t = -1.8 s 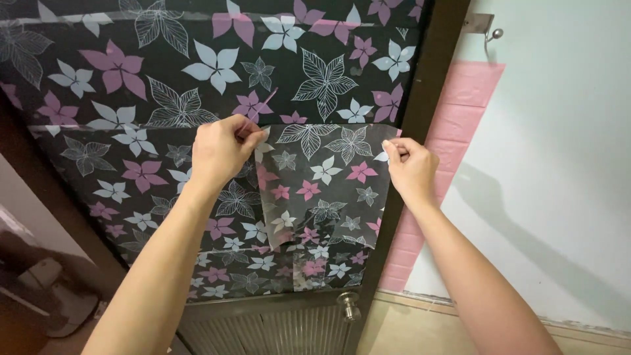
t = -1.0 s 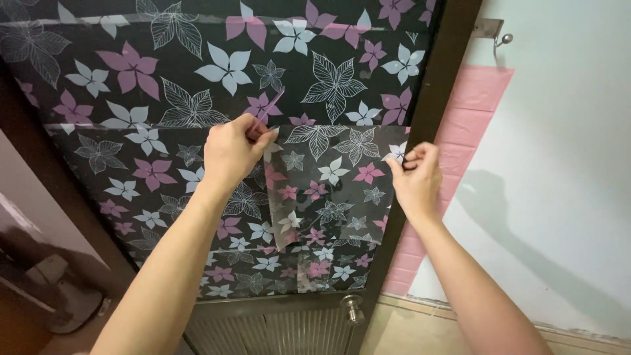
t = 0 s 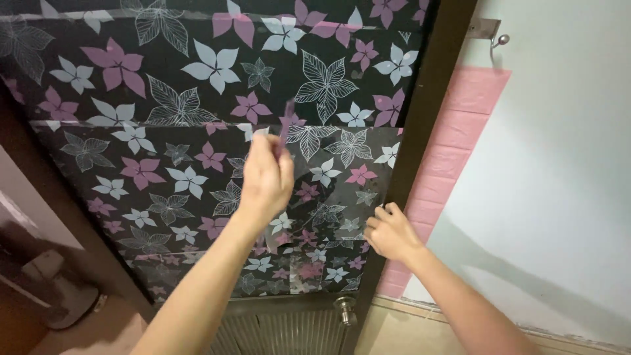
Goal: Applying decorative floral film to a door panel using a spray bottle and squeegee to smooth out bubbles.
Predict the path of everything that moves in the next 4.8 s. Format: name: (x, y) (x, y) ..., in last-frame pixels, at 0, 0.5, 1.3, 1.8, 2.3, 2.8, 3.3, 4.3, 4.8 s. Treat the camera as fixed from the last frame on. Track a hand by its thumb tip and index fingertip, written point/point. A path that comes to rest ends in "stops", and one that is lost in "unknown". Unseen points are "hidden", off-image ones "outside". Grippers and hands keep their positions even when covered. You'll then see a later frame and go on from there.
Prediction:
translucent purple ruler: (281, 146) (310, 182) (366, 181) (380, 173) (359, 181) (276, 184) (329, 189) (273, 220) (317, 241)
left hand: (282, 152)/(281, 147) (316, 166)/(303, 170) (374, 170)/(363, 166) (381, 168)/(373, 167) (362, 169)/(354, 171) (276, 166)/(267, 174) (328, 178)/(324, 182) (274, 210)/(267, 214) (315, 228)/(309, 229)
right hand: (367, 231)/(373, 232) (404, 156)/(426, 143) (406, 160)/(421, 159) stops

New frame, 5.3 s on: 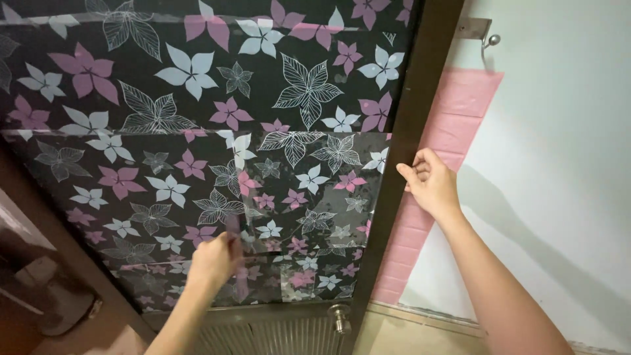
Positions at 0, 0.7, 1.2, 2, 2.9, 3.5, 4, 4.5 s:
translucent purple ruler: (238, 256) (345, 212) (337, 250) (344, 248) (359, 232) (265, 257) (279, 248) (249, 246)
left hand: (238, 246)/(234, 253) (335, 203)/(336, 199) (328, 249)/(327, 246) (344, 233)/(338, 239) (360, 210)/(353, 218) (266, 242)/(262, 254) (283, 234)/(273, 242) (251, 227)/(242, 239)

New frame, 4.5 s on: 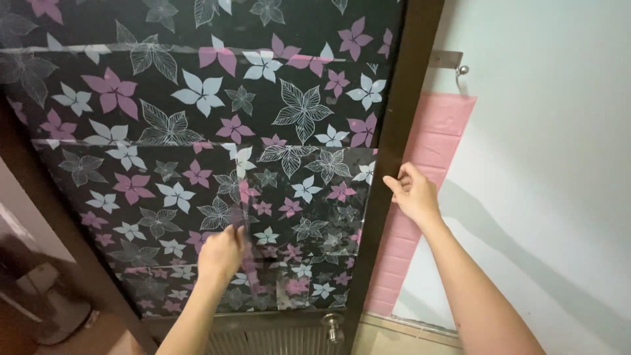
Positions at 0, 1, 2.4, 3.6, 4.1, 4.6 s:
translucent purple ruler: (246, 250) (237, 246) (336, 205) (361, 201) (363, 207) (356, 246)
left hand: (248, 232)/(239, 244) (237, 231)/(229, 243) (338, 180)/(329, 191) (364, 164)/(354, 175) (364, 181)/(355, 189) (359, 225)/(350, 234)

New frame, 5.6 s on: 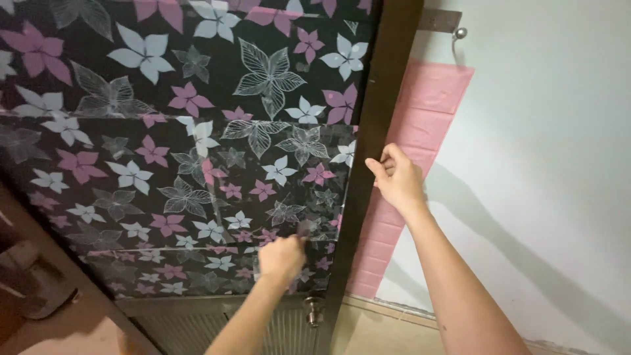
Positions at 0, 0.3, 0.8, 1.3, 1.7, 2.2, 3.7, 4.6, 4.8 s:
translucent purple ruler: (301, 250) (333, 247) (276, 242) (337, 227) (312, 222) (329, 215) (327, 176) (268, 176) (228, 177)
left hand: (304, 243)/(296, 255) (334, 241)/(326, 251) (281, 226)/(272, 239) (340, 209)/(331, 219) (316, 203)/(305, 214) (332, 190)/(320, 201) (328, 145)/(317, 160) (266, 145)/(258, 161) (222, 142)/(213, 159)

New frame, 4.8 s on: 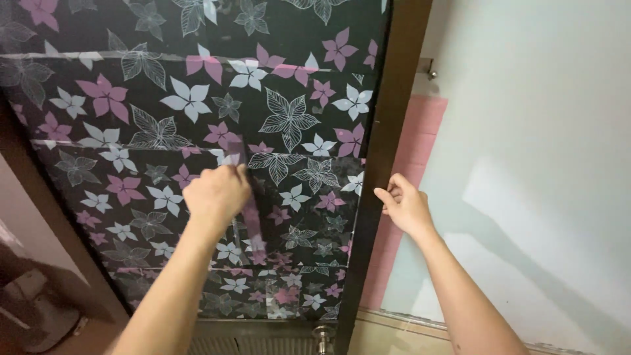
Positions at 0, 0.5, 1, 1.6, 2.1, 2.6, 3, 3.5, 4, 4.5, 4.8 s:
translucent purple ruler: (248, 202) (243, 201) (303, 216) (237, 220) (288, 235) (243, 238) (276, 261) (238, 260) (287, 255) (217, 242) (268, 254)
left hand: (245, 171)/(236, 186) (242, 179)/(235, 193) (307, 190)/(298, 199) (233, 194)/(227, 203) (290, 215)/(283, 225) (247, 218)/(241, 226) (276, 250)/(270, 256) (243, 242)/(236, 253) (291, 235)/(283, 244) (219, 222)/(212, 234) (271, 242)/(265, 249)

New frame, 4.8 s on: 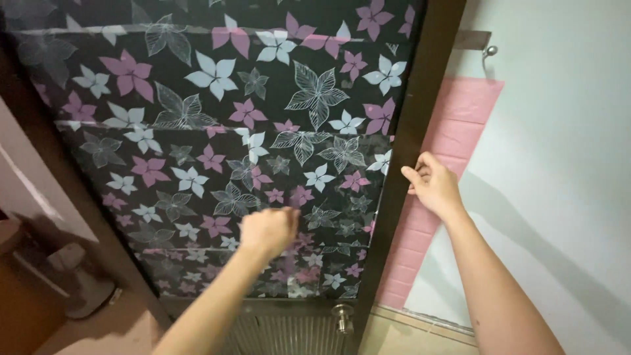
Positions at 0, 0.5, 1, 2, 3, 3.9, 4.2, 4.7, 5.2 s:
translucent purple ruler: (294, 232) (342, 234) (253, 243) (352, 231) (287, 199) (356, 173) (290, 176) (247, 187) (339, 203)
left hand: (298, 220)/(290, 228) (346, 222)/(338, 229) (255, 226)/(247, 238) (355, 216)/(343, 229) (284, 170)/(275, 182) (362, 145)/(349, 155) (293, 150)/(279, 161) (242, 155)/(230, 167) (345, 178)/(330, 188)

